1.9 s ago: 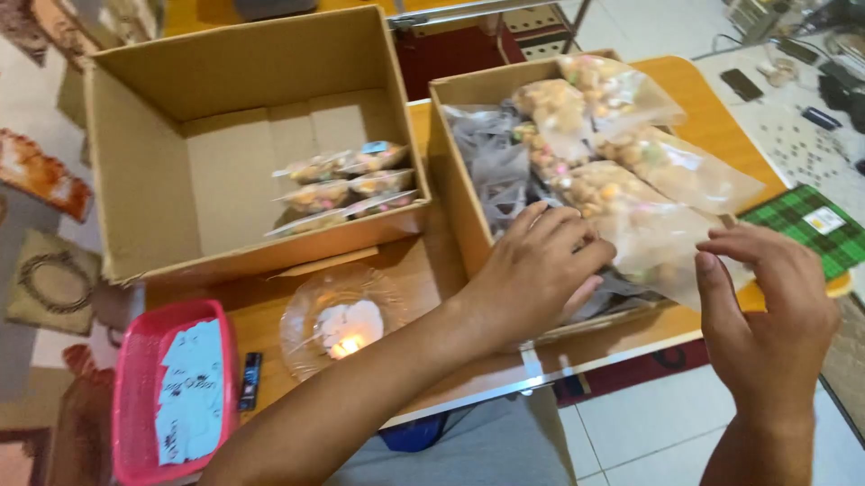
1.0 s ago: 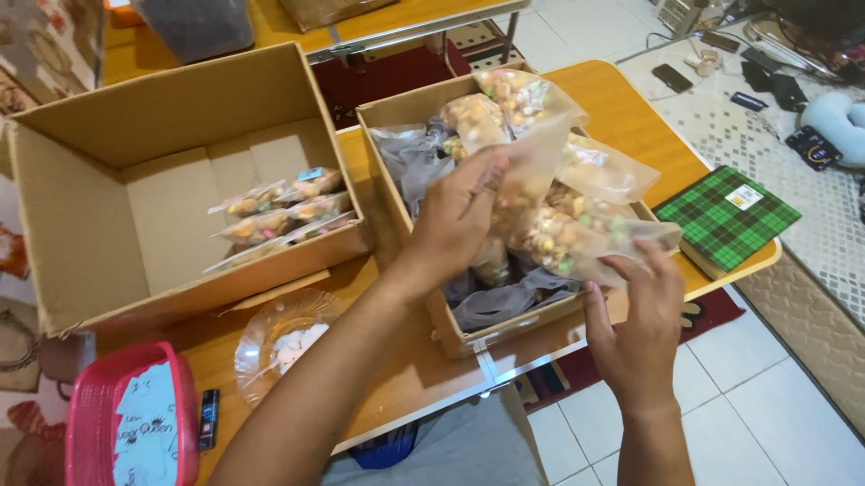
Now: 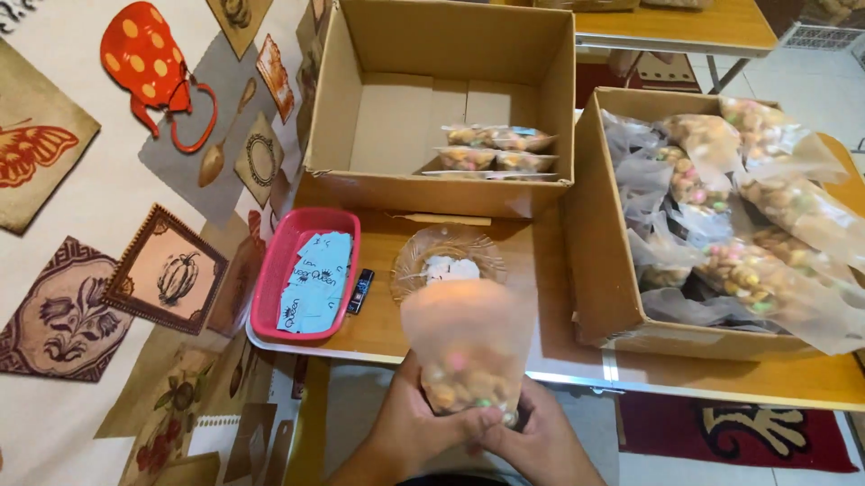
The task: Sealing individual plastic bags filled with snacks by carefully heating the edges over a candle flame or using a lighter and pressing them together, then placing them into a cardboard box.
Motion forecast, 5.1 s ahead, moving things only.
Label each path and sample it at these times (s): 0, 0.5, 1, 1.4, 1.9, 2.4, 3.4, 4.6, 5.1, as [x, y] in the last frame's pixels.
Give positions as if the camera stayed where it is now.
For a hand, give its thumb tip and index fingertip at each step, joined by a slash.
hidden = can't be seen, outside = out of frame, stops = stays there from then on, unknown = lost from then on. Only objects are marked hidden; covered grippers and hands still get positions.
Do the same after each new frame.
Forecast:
clear plastic bag of colorful snacks: [468, 354] [477, 351] [472, 347] [471, 356] [481, 360] [467, 367] [450, 399] [463, 319] [482, 332]
left hand: [496, 414]/[470, 351] [506, 411]/[504, 389] [484, 388]/[491, 352] [497, 391]/[499, 388] [503, 392]/[495, 394] [483, 373]/[493, 363] [492, 345]/[451, 338] [496, 398]/[485, 350] [496, 408]/[483, 345]
right hand: [470, 424]/[469, 382] [491, 406]/[473, 363] [517, 390]/[476, 355] [511, 390]/[483, 386] [507, 389]/[490, 355] [505, 388]/[478, 354] [453, 449]/[447, 390] [477, 399]/[477, 353] [490, 404]/[482, 359]

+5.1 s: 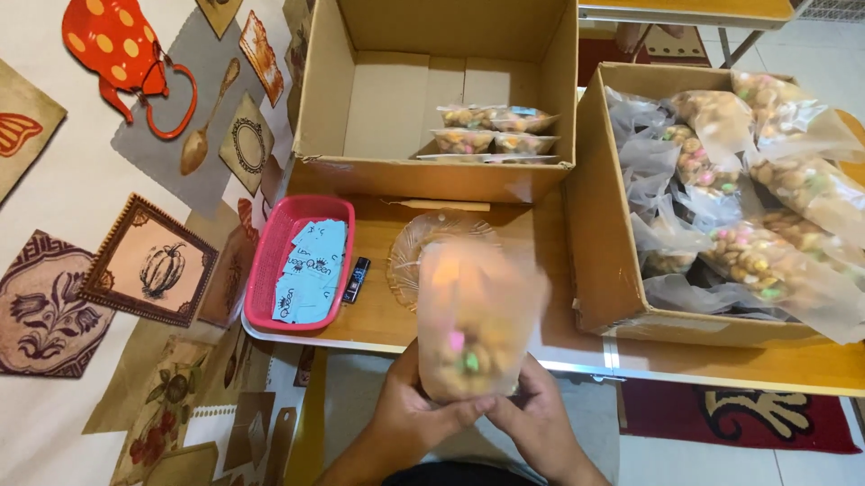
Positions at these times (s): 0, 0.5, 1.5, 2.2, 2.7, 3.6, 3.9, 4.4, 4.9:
clear plastic bag of colorful snacks: [476, 324] [448, 322] [459, 361] [357, 360] [283, 363] [303, 359] [292, 360] [289, 362] [343, 355]
small light blue paper label: hidden hidden hidden hidden hidden hidden hidden [320, 262] [319, 243]
left hand: [491, 402]/[477, 337] [464, 375]/[454, 340] [469, 412]/[461, 350] [405, 413]/[400, 361] [318, 407]/[304, 378] [328, 399]/[321, 370] [317, 399]/[305, 366] [309, 400]/[302, 367] [360, 396]/[350, 374]
right hand: [485, 397]/[478, 350] [457, 410]/[448, 373] [468, 335]/[475, 335] [344, 342]/[363, 344] [324, 272]/[332, 260] [331, 255]/[326, 242] [336, 251]/[336, 248] [321, 274]/[325, 245] [325, 229]/[322, 225]

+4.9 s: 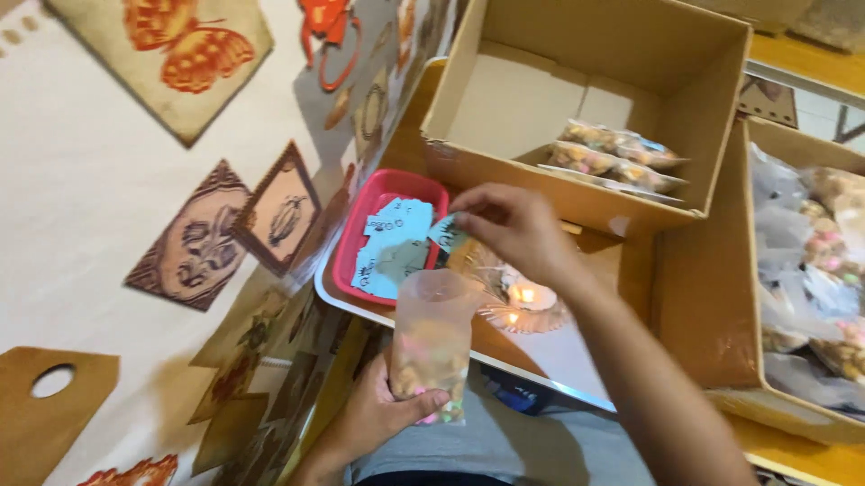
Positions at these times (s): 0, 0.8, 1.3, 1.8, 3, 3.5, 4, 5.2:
clear plastic bag of colorful snacks: [432, 348] [596, 403] [599, 413] [592, 418] [591, 401] [586, 396] [587, 423] [608, 461]
small light blue paper label: [443, 232] [636, 405] [615, 432] [601, 438] [588, 420] [574, 420] [570, 443] outside
left hand: [446, 394]/[434, 368] [593, 454]/[585, 395] [604, 467]/[596, 404] [613, 478]/[606, 394] [587, 406]/[586, 367] [596, 406]/[596, 368] [585, 462]/[586, 417] outside
right hand: [455, 220]/[451, 215] [653, 390]/[661, 403] [690, 403]/[665, 430] [654, 393]/[657, 411] [605, 403]/[611, 415] [596, 405]/[596, 407] [627, 408]/[633, 417] outside

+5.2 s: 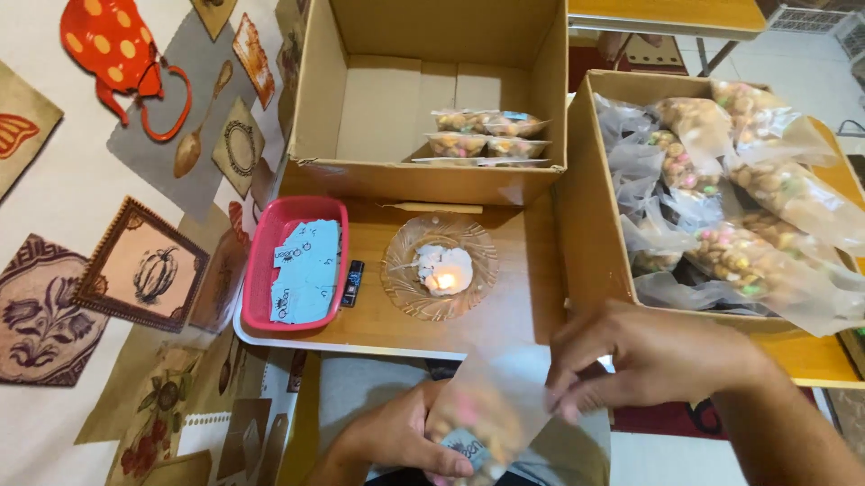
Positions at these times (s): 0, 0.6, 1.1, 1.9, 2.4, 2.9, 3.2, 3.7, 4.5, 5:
clear plastic bag of colorful snacks: [484, 412] [509, 389] [496, 398] [486, 386] [494, 379] [480, 401] [485, 409] [491, 376] [496, 380] [503, 370]
small light blue paper label: [464, 450] [503, 427] [495, 433] [491, 414] [492, 413] [490, 414] [488, 415] [486, 416] [496, 410] [504, 396]
left hand: [470, 473]/[497, 443] [514, 436]/[516, 390] [475, 389]/[479, 396] [434, 363]/[434, 352] [499, 418]/[490, 387] [507, 434]/[485, 391] [526, 413]/[498, 415] [472, 377]/[493, 361] [473, 373]/[491, 360] [458, 357]/[464, 342]
right hand: [559, 422]/[550, 418] [547, 382]/[534, 368] [545, 379]/[537, 376] [542, 356]/[537, 347] [561, 317]/[555, 303] [451, 363]/[506, 361] [459, 361]/[515, 365] [590, 322]/[593, 292] [546, 355]/[548, 351] [558, 345]/[556, 337]

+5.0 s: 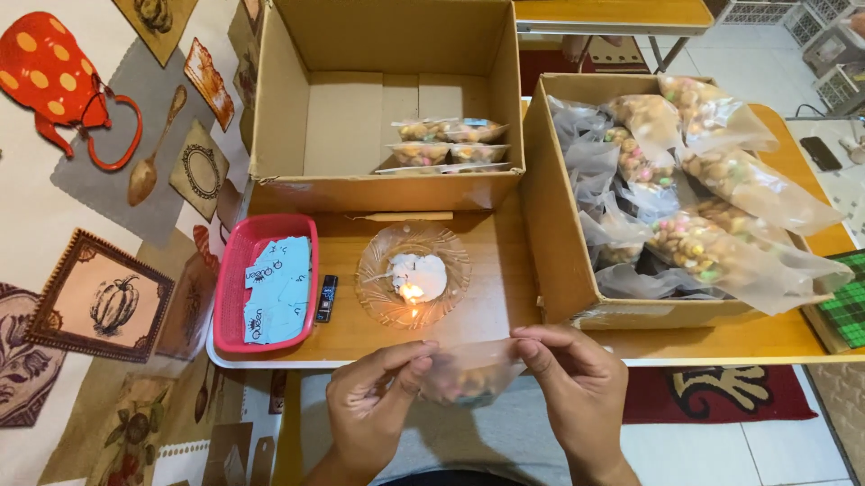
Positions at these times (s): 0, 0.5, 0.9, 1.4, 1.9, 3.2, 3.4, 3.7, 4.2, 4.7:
clear plastic bag of colorful snacks: [469, 373] [466, 377] [468, 391] [469, 382] [471, 379] [450, 370] [447, 359] [443, 356] [450, 366] [433, 372]
left hand: [423, 363]/[430, 348] [420, 365]/[424, 350] [409, 379]/[418, 381] [399, 382]/[418, 386] [423, 378]/[421, 368] [403, 378]/[402, 361] [398, 363]/[407, 338] [400, 355]/[402, 339] [425, 362]/[430, 361] [442, 370]/[430, 353]
right hand: [522, 343]/[520, 336] [521, 350]/[522, 335] [530, 368]/[526, 366] [529, 365]/[526, 370] [534, 356]/[522, 367] [510, 356]/[507, 325] [504, 352]/[500, 320] [497, 333]/[494, 327] [499, 362]/[495, 319] [442, 364]/[444, 356]

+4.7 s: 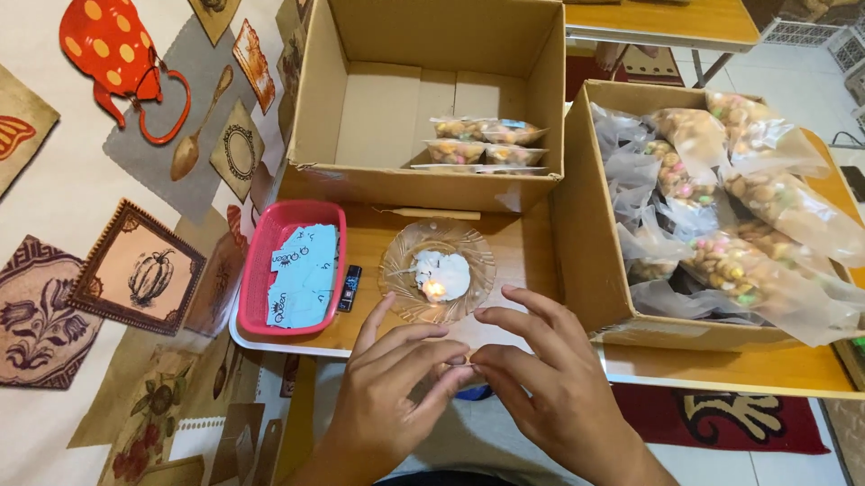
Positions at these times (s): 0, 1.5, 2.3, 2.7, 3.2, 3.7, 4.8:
clear plastic bag of colorful snacks: [465, 374] [491, 377] [486, 368] [485, 375] [489, 359] [484, 378] [487, 373]
left hand: [474, 372]/[464, 354] [435, 374]/[445, 382] [445, 360]/[448, 349] [442, 363]/[446, 360] [447, 349]/[449, 359] [477, 361]/[479, 360] [445, 358]/[455, 351]
right hand: [475, 366]/[478, 359] [559, 368]/[546, 375] [554, 361]/[541, 364] [543, 376]/[533, 365] [546, 359]/[540, 319] [492, 363]/[493, 354] [547, 360]/[551, 348]

